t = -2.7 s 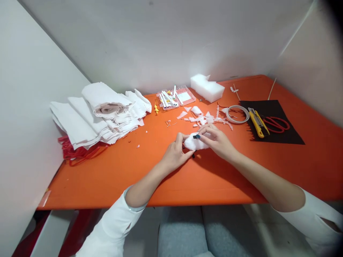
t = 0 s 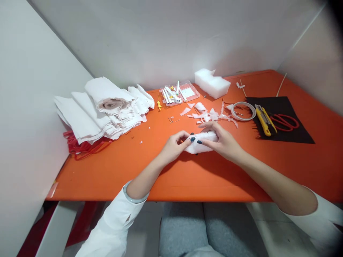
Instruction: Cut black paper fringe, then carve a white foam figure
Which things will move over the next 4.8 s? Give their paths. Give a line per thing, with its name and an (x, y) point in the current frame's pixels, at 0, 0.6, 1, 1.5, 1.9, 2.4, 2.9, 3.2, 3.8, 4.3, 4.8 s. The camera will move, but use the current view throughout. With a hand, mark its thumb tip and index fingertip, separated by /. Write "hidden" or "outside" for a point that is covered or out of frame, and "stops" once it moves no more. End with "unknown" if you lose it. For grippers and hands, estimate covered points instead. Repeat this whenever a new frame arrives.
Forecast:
small carved white foam figure: (201, 143) (194, 129) (194, 132) (175, 127) stops
white tape roll: (244, 111) (244, 111) (244, 111) (244, 111) (244, 111) (244, 111) (243, 104) (195, 128) (195, 133) (194, 138) (194, 138)
small black paper piece: (193, 134) (187, 132) (178, 128) (170, 124) stops
left hand: (194, 139)/(192, 141) (186, 135)/(183, 132) (184, 136)/(183, 132) (170, 130)/(165, 120) (184, 146)/(184, 138) (186, 146)/(187, 144) (180, 136)/(183, 136) (188, 140)/(182, 125) (191, 142)/(185, 136) (191, 142)/(186, 142) (190, 143)/(190, 141)
right hand: (200, 140)/(200, 128) (204, 135)/(203, 124) (206, 134)/(204, 126) (205, 136)/(203, 125) (204, 137)/(201, 126) (220, 124)/(217, 119) (242, 112)/(239, 113) (207, 134)/(204, 138) (199, 147)/(198, 149) (196, 153)/(194, 149) (197, 145)/(192, 145)

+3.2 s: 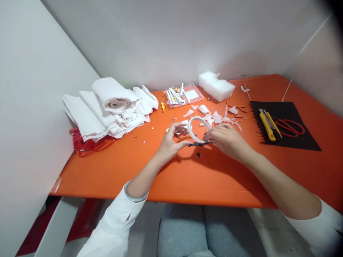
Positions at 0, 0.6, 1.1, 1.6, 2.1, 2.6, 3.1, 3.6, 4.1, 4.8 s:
white tape roll: (199, 130) (198, 134) (198, 140) (197, 140) (198, 139) (199, 138) (198, 140) (197, 139) (230, 110) (261, 116)
small white tape piece: hidden hidden hidden hidden hidden hidden hidden hidden (193, 140) (202, 139)
left hand: (191, 141)/(186, 127) (194, 143)/(189, 137) (194, 143)/(190, 143) (193, 144)/(194, 142) (194, 145)/(198, 144) (194, 147)/(197, 148) (191, 145)/(192, 150) (193, 144)/(194, 147) (192, 141)/(192, 142) (195, 145)/(202, 139)
right hand: (210, 136)/(207, 141) (202, 149)/(201, 151) (198, 155)/(197, 151) (200, 147)/(195, 146) (201, 145)/(195, 147) (202, 146)/(196, 148) (202, 149)/(197, 152) (201, 147)/(198, 151) (232, 115)/(227, 114) (205, 139)/(204, 140)

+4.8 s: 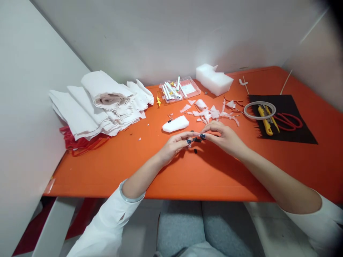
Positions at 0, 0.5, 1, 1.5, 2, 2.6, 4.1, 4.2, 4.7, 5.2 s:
small black paper piece: hidden (186, 141) (187, 143) (187, 142) (187, 140) (190, 134) (194, 139) stops
left hand: (192, 142)/(199, 136) (186, 137)/(191, 124) (188, 144)/(185, 140) (187, 144)/(185, 141) (188, 141)/(187, 139) (190, 135)/(188, 135) (195, 140)/(195, 139) stops

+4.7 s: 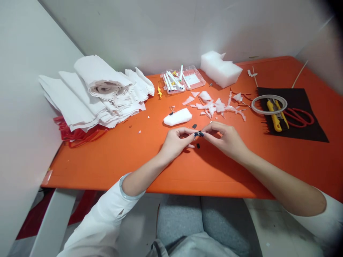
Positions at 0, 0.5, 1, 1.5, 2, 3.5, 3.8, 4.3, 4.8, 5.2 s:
right hand: (204, 135)/(202, 136) (204, 135)/(203, 137) (203, 135)/(202, 137) (203, 135)/(203, 137) (203, 135)/(203, 137) (203, 136)/(203, 139) (202, 136)/(204, 138) (206, 131)/(205, 138) (202, 136)/(202, 140) (201, 140)/(200, 144)

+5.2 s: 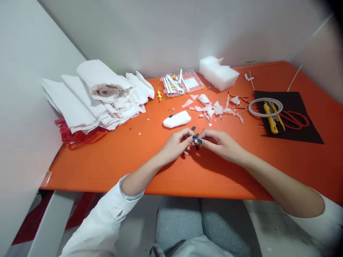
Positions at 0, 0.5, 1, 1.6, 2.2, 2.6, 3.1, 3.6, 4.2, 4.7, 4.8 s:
right hand: (200, 141)/(198, 145) (201, 142)/(200, 146) (201, 143)/(201, 147) (203, 139)/(202, 143) (203, 138)/(202, 138) (204, 139)/(199, 140) (202, 140)/(199, 141) (203, 138)/(199, 137) stops

